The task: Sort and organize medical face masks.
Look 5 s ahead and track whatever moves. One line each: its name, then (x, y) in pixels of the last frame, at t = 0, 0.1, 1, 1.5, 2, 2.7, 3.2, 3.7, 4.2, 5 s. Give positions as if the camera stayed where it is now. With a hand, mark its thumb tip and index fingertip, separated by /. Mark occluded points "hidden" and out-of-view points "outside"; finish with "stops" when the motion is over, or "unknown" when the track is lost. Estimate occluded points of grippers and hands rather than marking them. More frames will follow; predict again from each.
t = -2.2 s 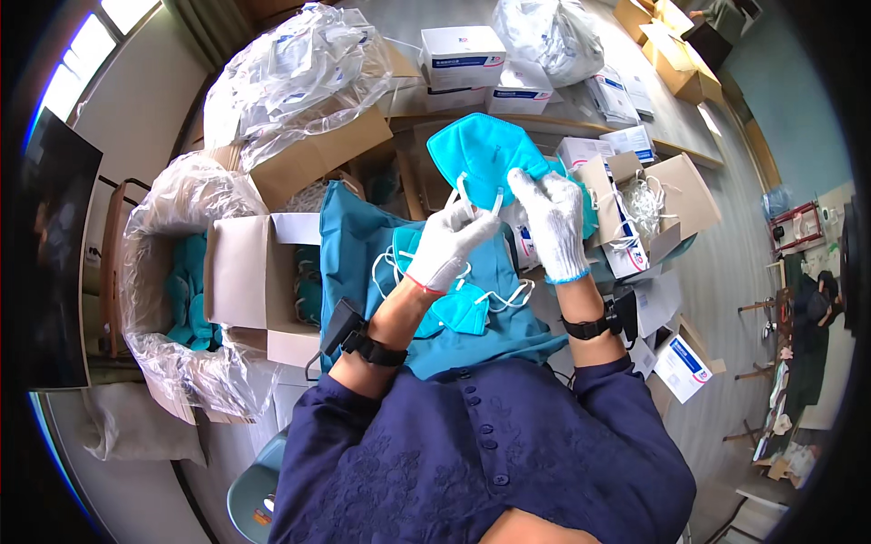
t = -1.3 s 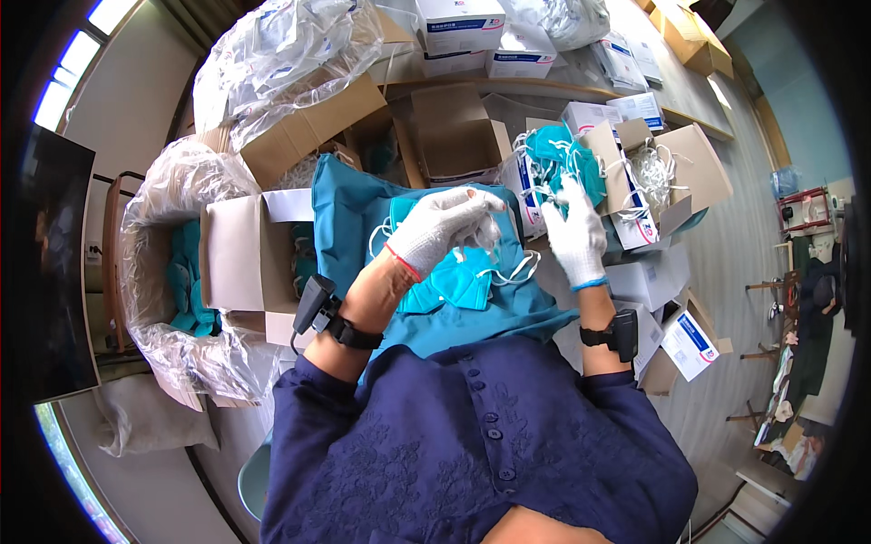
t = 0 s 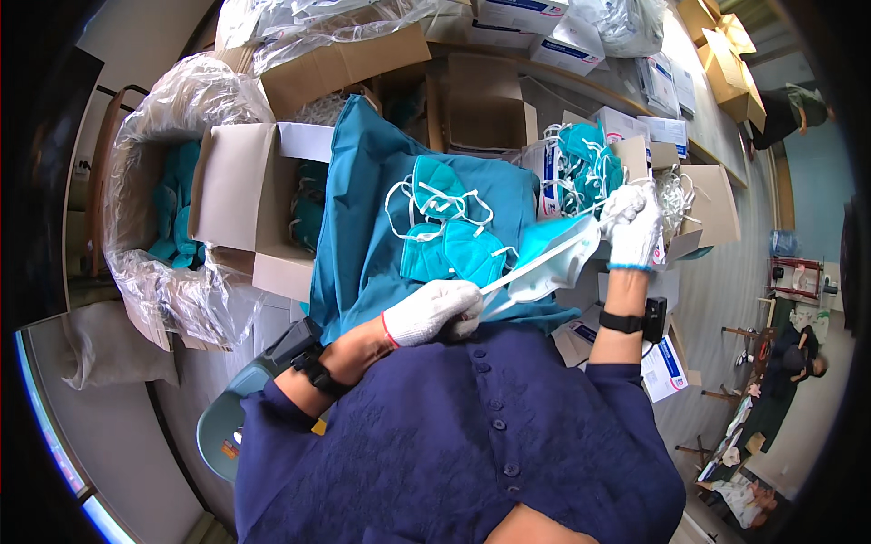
teal folded face mask with white straps: (553, 260) (531, 272) (549, 266) (560, 262) (574, 254) (586, 251) (584, 246) (589, 227) (566, 242) (509, 265)
teal folded face mask with white straps: (476, 254) (476, 254) (474, 253) (538, 191) (549, 185) (564, 186) (563, 175) (578, 161) (493, 202) hidden
left hand: (483, 286)/(468, 313) (483, 276)/(472, 292) (463, 252)/(448, 267) (495, 178)/(491, 181) (496, 200)/(494, 211) (487, 224)/(477, 253) (500, 198)/(512, 204) (453, 237)/(453, 248) (459, 154)/(489, 177) (492, 256)/(502, 252)
right hand: (640, 174)/(636, 208) (609, 173)/(596, 207) (580, 221)/(569, 212) (567, 206)/(575, 218) (582, 185)/(587, 206) (595, 182)/(591, 191) (599, 173)/(595, 185) (602, 169)/(598, 168) (628, 189)/(615, 192) (548, 199)/(537, 204)

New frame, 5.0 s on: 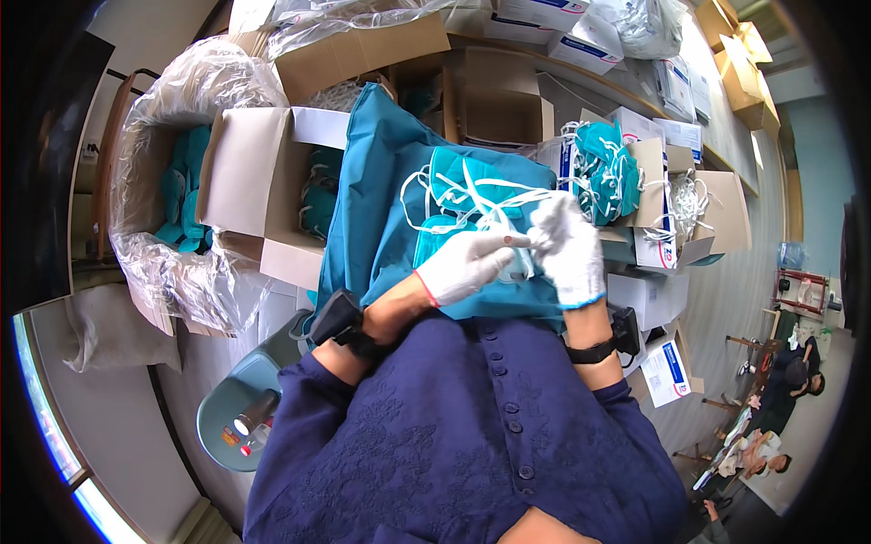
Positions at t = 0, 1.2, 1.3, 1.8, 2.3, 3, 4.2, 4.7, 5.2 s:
teal folded face mask with white straps: (524, 261) (580, 236) (584, 237) (611, 225) (522, 246) (584, 229) hidden hidden hidden
teal folded face mask with white straps: (460, 181) (555, 167) (563, 158) (600, 154) (544, 258) hidden hidden hidden hidden
teal folded face mask with white straps: (435, 241) (435, 241) (435, 241) (435, 241) (435, 241) (458, 249) (528, 198) (482, 195) (489, 210)
left hand: (509, 251)/(518, 248) (521, 140)/(518, 138) (510, 137)/(504, 132) (486, 220)/(486, 228) (485, 151)/(507, 190) (460, 235)/(454, 215) (478, 130)/(475, 99) (475, 220)/(464, 183) (459, 227)/(455, 206)
right hand: (567, 196)/(555, 202) (581, 182)/(592, 168) (589, 175)/(601, 181) (630, 162)/(628, 158) (560, 170)/(527, 196) (643, 200)/(633, 190) (543, 195)/(549, 173) (504, 183)/(508, 167) (500, 183)/(505, 167)

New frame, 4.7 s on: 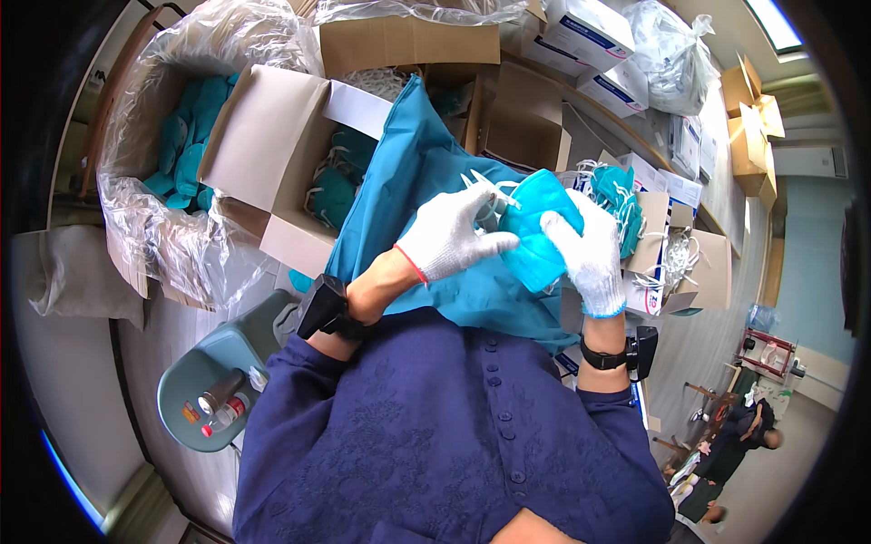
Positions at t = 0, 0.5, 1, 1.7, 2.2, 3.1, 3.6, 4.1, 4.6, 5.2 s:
teal folded face mask with white straps: hidden hidden hidden hidden (542, 220) (503, 274) (501, 294) (505, 273) (507, 253) (502, 287)
teal folded face mask with white straps: hidden hidden hidden hidden (494, 184) (465, 222) (454, 257) (450, 244) (455, 223) (442, 257)
teal folded face mask with white straps: (539, 228) (533, 240) (477, 202) (491, 190) (497, 248) (385, 265) (371, 308) (395, 314) (396, 292) (384, 329)
left hand: (506, 243)/(501, 205) (486, 246)/(487, 225) (481, 237)/(481, 229) (496, 199)/(488, 218) (349, 127)/(344, 142) (464, 308)/(459, 307) (471, 320)/(466, 319) (494, 308)/(486, 308) (493, 307)/(486, 305) (481, 328)/(476, 330)
right hand: (545, 216)/(548, 200) (538, 214)/(542, 199) (521, 248)/(506, 209) (497, 210)/(495, 216) (501, 262)/(497, 256) (527, 339)/(517, 343) (497, 378)/(498, 382) (564, 386)/(566, 389) (574, 342)/(573, 344) (604, 269)/(600, 273)

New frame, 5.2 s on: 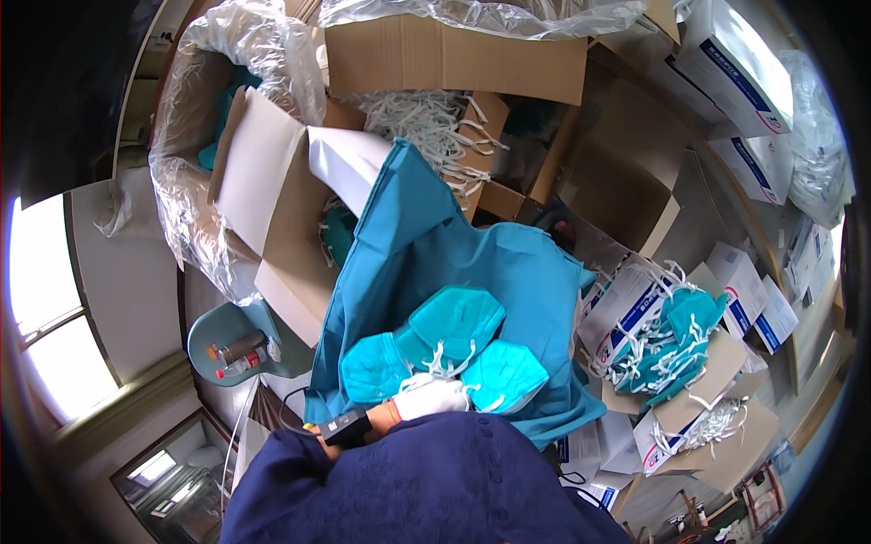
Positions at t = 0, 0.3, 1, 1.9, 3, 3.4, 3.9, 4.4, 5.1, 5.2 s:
teal folded face mask with white straps: (505, 377) (507, 384) (526, 351) (487, 457) stops
teal folded face mask with white straps: (456, 322) (465, 329) (470, 314) (440, 476) (464, 350) (402, 350) (444, 363) (461, 379) (471, 393) (470, 393)
teal folded face mask with white straps: hidden hidden (442, 318) hidden hidden hidden (387, 455) stops
teal folded face mask with white straps: (374, 367) (379, 371) (400, 357) hidden (374, 390) stops
left hand: (455, 413)/(451, 411) (463, 423)/(457, 420) (494, 402)/(481, 392) (408, 458)/(418, 460) (452, 377)/(430, 341) (442, 362)/(440, 366) (452, 375)/(438, 384) (465, 395)/(451, 400) (465, 395)/(455, 389) (468, 396)/(460, 393)
right hand: (645, 381)/(640, 380) (618, 410)/(614, 409) (599, 392)/(591, 389) (534, 538)/(499, 451) (482, 336)/(495, 312) (493, 432)/(466, 350) (458, 366)/(466, 374) (459, 381)/(463, 396) (463, 415)/(491, 404) (460, 416)/(487, 404)

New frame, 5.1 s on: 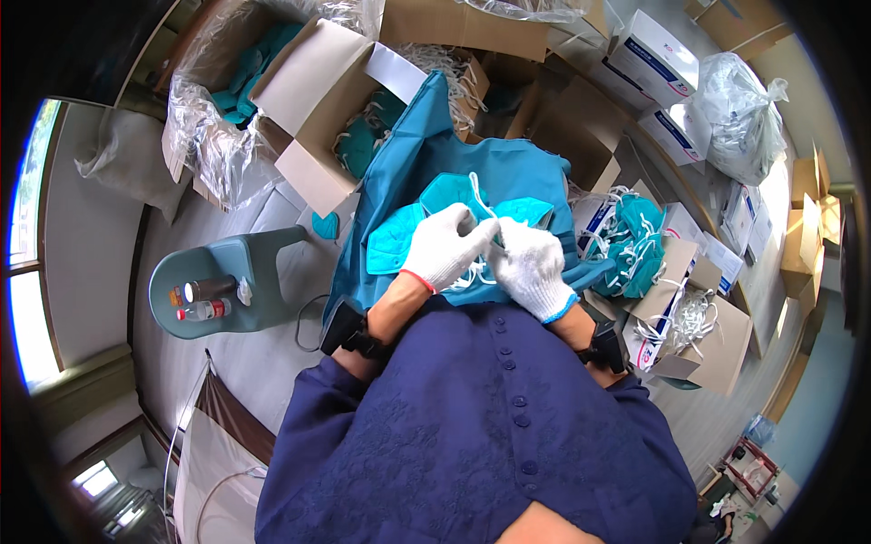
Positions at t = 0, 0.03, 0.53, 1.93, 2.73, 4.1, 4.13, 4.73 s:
teal folded face mask with white straps: (486, 218) (485, 217) (500, 269) (474, 274) (396, 205) hidden hidden hidden
teal folded face mask with white straps: (448, 193) (448, 193) (448, 193) (448, 193) (448, 193) (478, 191) (478, 188) (499, 253)
left hand: (480, 222)/(467, 229) (482, 224)/(471, 234) (453, 216)/(456, 215) (470, 244)/(482, 236) (384, 196)/(389, 207) (470, 230)/(465, 214) (470, 231)/(466, 215) (463, 266)/(465, 253)
right hand: (478, 248)/(500, 240) (475, 250)/(497, 238) (508, 248)/(504, 270) (583, 196)/(569, 212) (486, 261)/(488, 267) (481, 219)/(479, 219) (479, 219)/(478, 219) (523, 188)/(519, 198)

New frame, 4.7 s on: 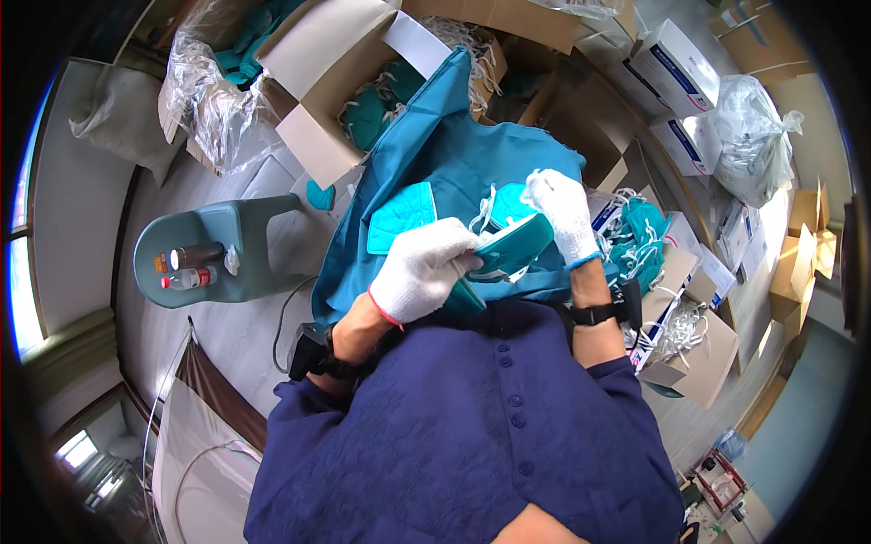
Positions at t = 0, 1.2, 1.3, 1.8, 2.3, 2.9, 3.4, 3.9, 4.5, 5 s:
teal folded face mask with white straps: (513, 246) (460, 176) (460, 179) (493, 164) (439, 158) (465, 199) (396, 191) (398, 223) (246, 55) hidden
left hand: (473, 256)/(477, 243) (439, 201)/(438, 200) (438, 201)/(436, 201) (461, 161)/(460, 159) (411, 159)/(416, 168) (433, 171)/(440, 184) (353, 167)/(365, 167) (371, 174)/(390, 195) (250, 65)/(255, 69) (402, 231)/(378, 188)
right hand: (537, 179)/(531, 188) (456, 229)/(461, 207) (460, 232)/(462, 222) (511, 245)/(510, 247) (500, 213)/(505, 154) (451, 236)/(441, 220) (466, 239)/(472, 192) (416, 266)/(408, 230) (447, 188)/(463, 172) (436, 198)/(448, 209)

